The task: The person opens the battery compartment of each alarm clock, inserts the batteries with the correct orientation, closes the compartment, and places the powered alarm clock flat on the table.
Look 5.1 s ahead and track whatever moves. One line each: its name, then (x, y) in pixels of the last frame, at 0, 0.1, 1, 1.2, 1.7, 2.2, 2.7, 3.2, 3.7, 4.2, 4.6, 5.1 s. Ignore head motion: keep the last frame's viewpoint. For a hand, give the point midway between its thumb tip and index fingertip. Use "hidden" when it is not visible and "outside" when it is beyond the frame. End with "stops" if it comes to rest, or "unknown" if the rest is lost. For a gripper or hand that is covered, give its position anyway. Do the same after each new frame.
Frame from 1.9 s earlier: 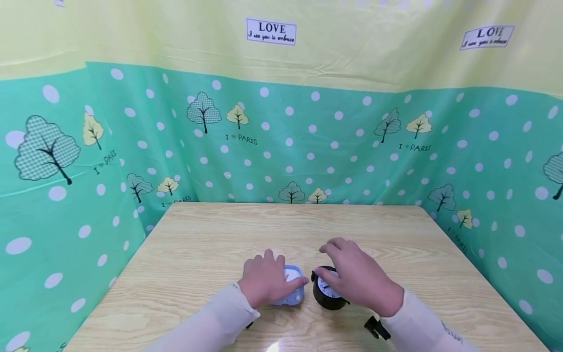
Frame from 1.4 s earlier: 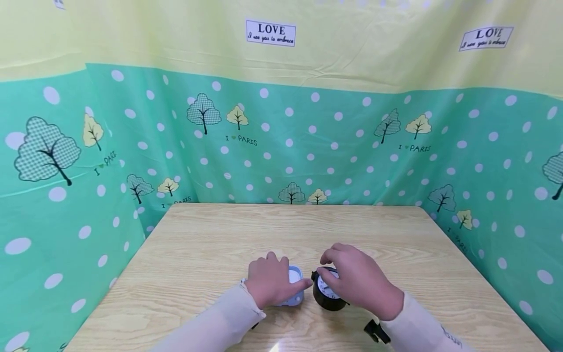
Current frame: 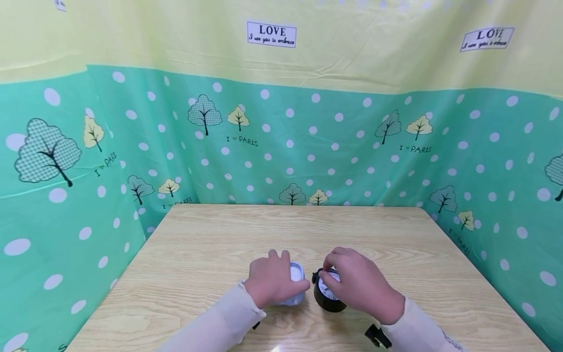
light blue square alarm clock: (292, 286) (292, 285) (295, 287) (296, 287) (296, 287) (292, 289) (289, 291) (287, 296) stops
left hand: (292, 277) (292, 276) (291, 277) (291, 278) (290, 283) (284, 290) (287, 287) (284, 295) (282, 300) stops
right hand: (320, 277) (321, 276) (325, 275) (324, 274) (322, 274) (321, 276) (319, 280) (314, 288) (308, 294) (301, 298) stops

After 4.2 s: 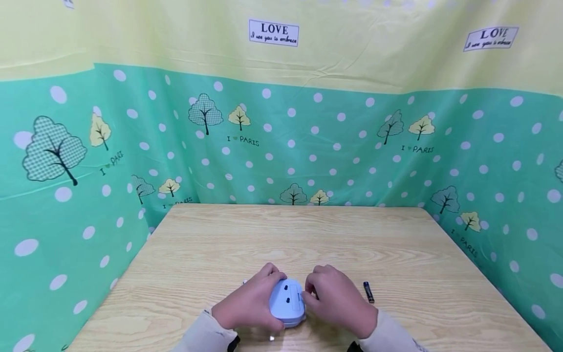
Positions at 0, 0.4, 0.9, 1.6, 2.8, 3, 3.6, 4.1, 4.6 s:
light blue square alarm clock: (288, 302) (287, 302) (288, 301) (287, 302) (293, 309) stops
left hand: (283, 306) (283, 305) (284, 303) (285, 305) (291, 313) stops

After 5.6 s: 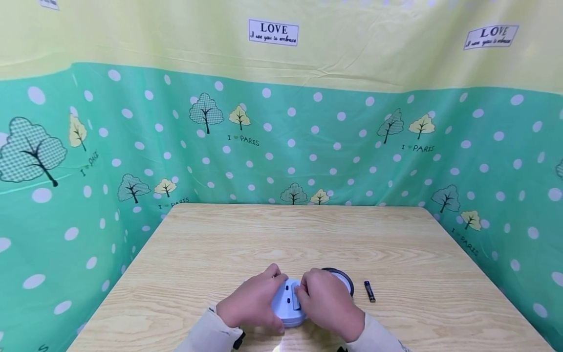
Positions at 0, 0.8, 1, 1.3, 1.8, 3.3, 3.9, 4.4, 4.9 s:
light blue battery cover: (296, 299) (297, 299) (298, 299) (300, 298) (304, 299) (312, 315) (313, 324) (315, 331) (316, 333)
right hand: (297, 295) (298, 294) (300, 294) (302, 297) (306, 299) (312, 317) (313, 325) (314, 333) (318, 336)

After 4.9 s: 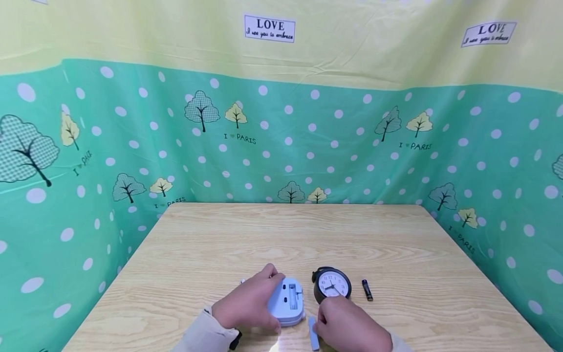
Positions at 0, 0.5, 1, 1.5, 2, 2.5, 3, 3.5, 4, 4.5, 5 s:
left hand: (282, 304) (281, 304) (282, 305) (282, 305) (280, 305) (279, 304) (280, 303) (280, 303) (277, 302) (263, 297) (241, 284)
right hand: (315, 336) (315, 337) (315, 337) (313, 329) (301, 311) (288, 297) stops

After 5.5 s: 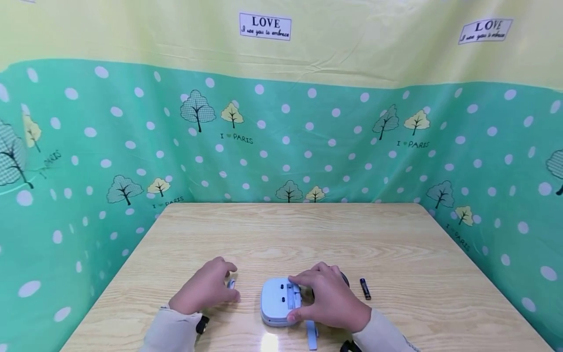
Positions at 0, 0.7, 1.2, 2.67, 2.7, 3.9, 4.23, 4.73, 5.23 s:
silver-white battery: (232, 285) (232, 284) (235, 282) (264, 275) (264, 276) (282, 280) (286, 284) (289, 288) (290, 291)
left hand: (234, 288) (230, 291) (234, 286) (263, 275) (264, 275) (282, 276) (286, 277) (289, 281) (291, 283)

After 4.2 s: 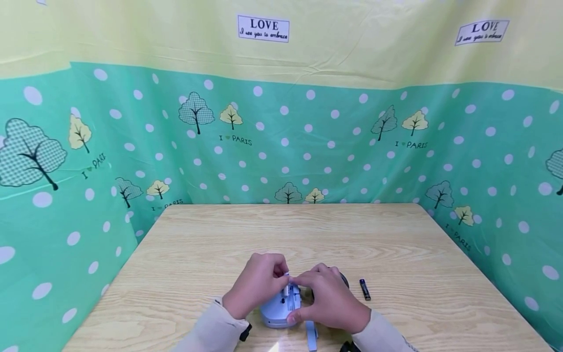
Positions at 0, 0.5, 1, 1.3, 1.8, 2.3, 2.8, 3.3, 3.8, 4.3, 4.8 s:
silver-white battery: (287, 286) (290, 290) (291, 293) (291, 295) stops

